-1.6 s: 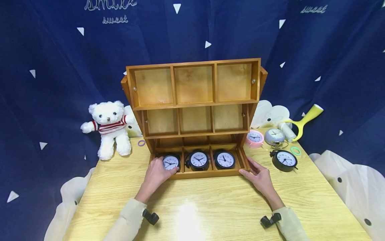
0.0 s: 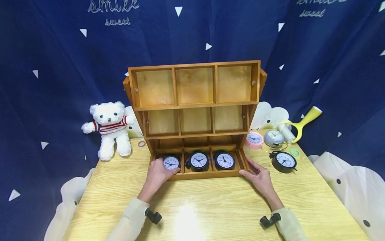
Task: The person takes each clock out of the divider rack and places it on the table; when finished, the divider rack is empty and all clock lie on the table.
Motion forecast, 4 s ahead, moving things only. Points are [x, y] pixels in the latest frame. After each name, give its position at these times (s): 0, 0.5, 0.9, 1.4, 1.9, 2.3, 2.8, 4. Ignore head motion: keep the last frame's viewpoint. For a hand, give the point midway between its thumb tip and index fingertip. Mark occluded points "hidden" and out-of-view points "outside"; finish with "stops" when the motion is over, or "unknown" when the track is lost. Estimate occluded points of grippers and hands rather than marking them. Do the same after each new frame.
black alarm clock: [171, 163] [172, 163] [171, 161] [167, 159] [157, 159] [144, 160] [134, 162] [134, 165]
left hand: [173, 167] [174, 166] [173, 162] [170, 159] [159, 160] [147, 161] [136, 163] [137, 165]

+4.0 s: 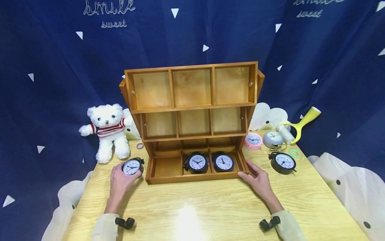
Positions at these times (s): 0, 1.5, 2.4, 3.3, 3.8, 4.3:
left hand: [135, 167] [182, 158] [199, 163] [201, 165] [201, 165] [201, 161]

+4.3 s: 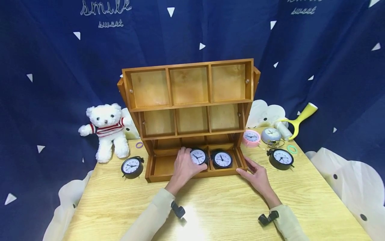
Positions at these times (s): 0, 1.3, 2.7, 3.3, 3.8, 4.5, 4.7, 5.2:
black alarm clock: [198, 157] [181, 164] [114, 170] [105, 172] stops
left hand: [200, 158] [185, 166] [117, 171] [106, 174] [105, 175] [106, 174] [105, 173] [110, 162]

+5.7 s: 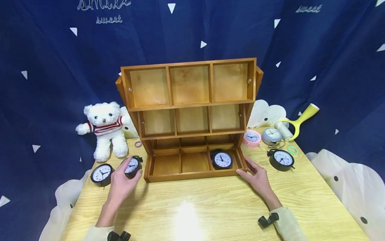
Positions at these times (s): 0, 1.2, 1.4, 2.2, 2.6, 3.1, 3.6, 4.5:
left hand: [138, 163] [191, 164] [197, 164] [219, 161] [225, 160] [227, 159] [227, 164] [228, 158]

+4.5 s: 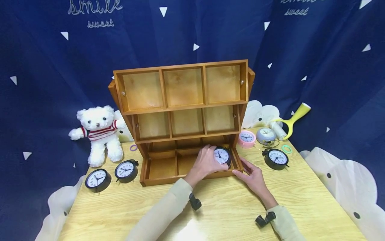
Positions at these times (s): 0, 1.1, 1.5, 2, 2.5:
black alarm clock: [221, 156] [186, 173] [156, 184] [136, 192] [124, 200]
left hand: [224, 159] [188, 174] [160, 185] [139, 191] [126, 199]

